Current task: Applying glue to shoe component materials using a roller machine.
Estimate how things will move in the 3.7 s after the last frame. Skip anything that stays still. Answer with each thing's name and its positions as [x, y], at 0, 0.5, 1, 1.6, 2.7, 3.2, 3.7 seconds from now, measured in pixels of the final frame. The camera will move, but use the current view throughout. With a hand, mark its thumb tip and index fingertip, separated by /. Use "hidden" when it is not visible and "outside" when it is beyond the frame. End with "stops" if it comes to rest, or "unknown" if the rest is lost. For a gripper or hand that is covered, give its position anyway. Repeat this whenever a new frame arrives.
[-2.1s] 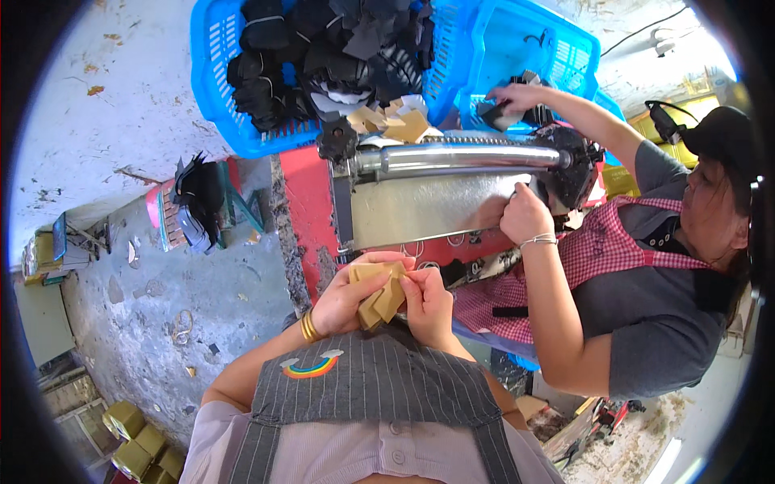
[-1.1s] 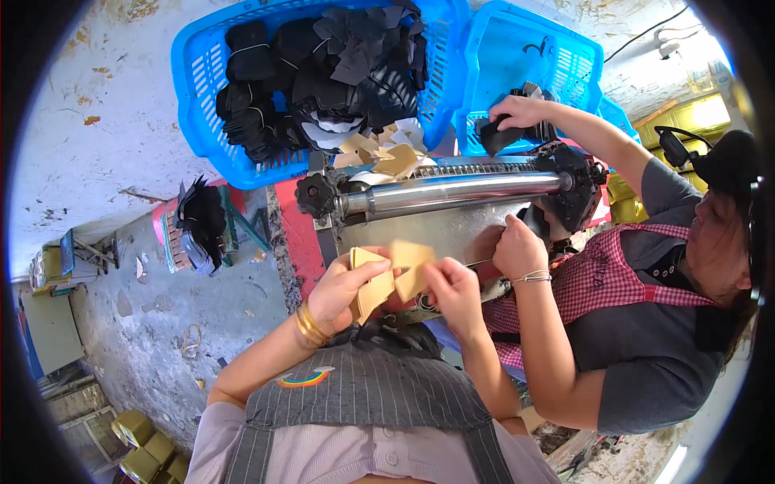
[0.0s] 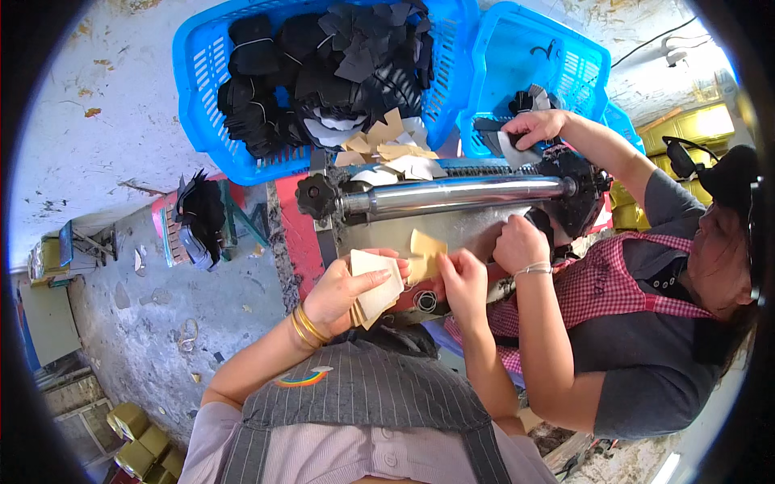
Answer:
stack of tan shoe pieces: [375, 287] [402, 296] [385, 292] [386, 300] [384, 291] [391, 301] [372, 306]
notched tan shoe piece: [425, 257] [411, 166] hidden hidden hidden hidden hidden
notched tan shoe piece: hidden hidden [397, 270] [419, 225] hidden hidden hidden
left hand: [395, 268]/[400, 256] [411, 305]/[407, 276] [399, 270]/[396, 262] [398, 280]/[397, 270] [391, 270]/[386, 270] [395, 275]/[394, 275] [392, 283]/[390, 274]
right hand: [439, 250]/[438, 262] [419, 274]/[411, 277] [407, 285]/[412, 284] [430, 245]/[430, 228] [437, 261]/[431, 276] [443, 225]/[435, 236] [436, 257]/[433, 269]

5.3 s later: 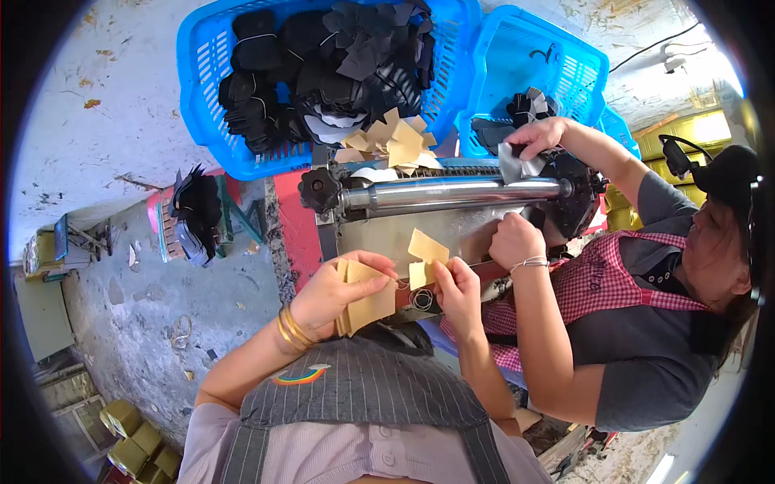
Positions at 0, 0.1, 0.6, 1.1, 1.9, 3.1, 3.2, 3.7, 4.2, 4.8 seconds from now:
stack of tan shoe pieces: [366, 296] [358, 291] [364, 284] [368, 276] [380, 276] [377, 273] [388, 271] [378, 280] [405, 295] [401, 275]
notched tan shoe piece: hidden hidden hidden hidden hidden hidden hidden [445, 277] [406, 250] hidden
left hand: [391, 275]/[388, 264] [379, 273]/[373, 259] [388, 263]/[386, 253] [393, 251]/[389, 244] [399, 256]/[393, 247] [398, 252]/[391, 236] [401, 248]/[399, 233] [390, 256]/[390, 237] [400, 286]/[403, 268] [399, 263]/[397, 250]
right hand: [433, 266]/[433, 279] [437, 258]/[437, 276] [433, 255]/[431, 267] [424, 261]/[424, 271] [430, 225]/[430, 239] [412, 248]/[417, 244] [400, 269]/[407, 257] [468, 267]/[452, 268] [424, 270]/[419, 266] [418, 265]/[421, 260]

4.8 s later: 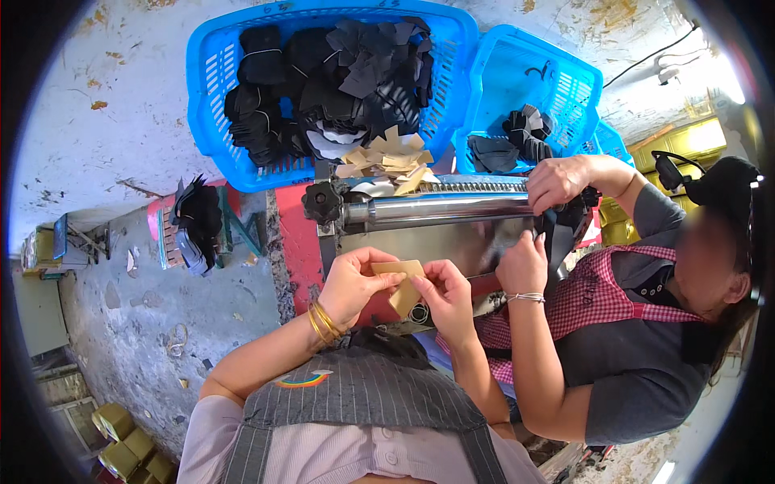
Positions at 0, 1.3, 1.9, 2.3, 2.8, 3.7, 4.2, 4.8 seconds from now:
stack of tan shoe pieces: [400, 288] [378, 312] [391, 301] [396, 305] [397, 284] hidden hidden hidden
notched tan shoe piece: hidden [418, 237] [407, 171] hidden hidden hidden hidden hidden
notched tan shoe piece: hidden hidden hidden [407, 272] [414, 176] hidden hidden hidden
notched tan shoe piece: hidden hidden hidden hidden hidden [421, 266] [408, 169] hidden
left hand: [398, 276]/[396, 264] [383, 277]/[382, 276] [384, 279]/[383, 273] [393, 269]/[387, 270] [385, 264]/[380, 266] [352, 252]/[350, 241] [280, 179]/[278, 174] [370, 178]/[351, 160]
right hand: [416, 278]/[420, 274] [431, 237]/[430, 259] [433, 239]/[432, 253] [420, 274]/[426, 289] [438, 242]/[428, 263] [432, 265]/[430, 277] [448, 186]/[464, 179] [395, 160]/[434, 163]

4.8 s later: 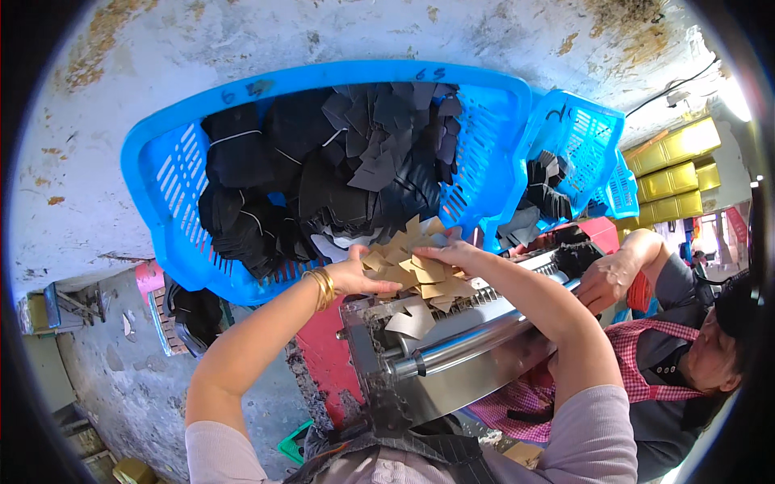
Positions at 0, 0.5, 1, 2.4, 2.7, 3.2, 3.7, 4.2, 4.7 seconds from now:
loose heap of tan shoe pieces: [412, 264] [421, 264] [427, 269] [397, 112] stops
notched pale beige shoe piece: [412, 319] [412, 319] [412, 319] [412, 319] [412, 319] [412, 319] [412, 319] [393, 315] [405, 252]
small bunch of tan shoe pieces: hidden hidden hidden [398, 257] [396, 268] [397, 265] [381, 277] [396, 298] [396, 241]
left hand: [397, 291]/[364, 252] [423, 269]/[389, 243] [419, 268]/[413, 247] [386, 151]/[403, 112] [383, 158]/[394, 115] [381, 160]/[399, 121] [379, 160]/[395, 120] [379, 158]/[396, 119] [379, 163]/[386, 121]
right hand: [416, 251]/[452, 236] [415, 238]/[429, 249] [429, 252]/[447, 233] [430, 151]/[441, 157] [409, 283]/[419, 241] [424, 259]/[418, 253] [395, 277]/[388, 271] [414, 311]/[408, 300] [425, 260]/[412, 241]

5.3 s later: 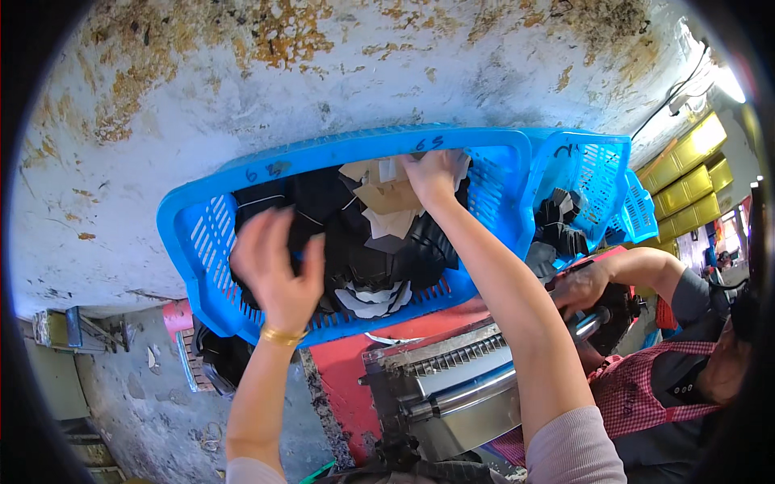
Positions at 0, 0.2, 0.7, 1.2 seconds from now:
left hand: [306, 241]/[268, 216] [210, 276]/[173, 283] [223, 294]/[214, 288] [222, 293]/[223, 289]
right hand: [403, 144]/[436, 129] [409, 152]/[451, 140] [506, 218]/[529, 205] [516, 222]/[539, 202]

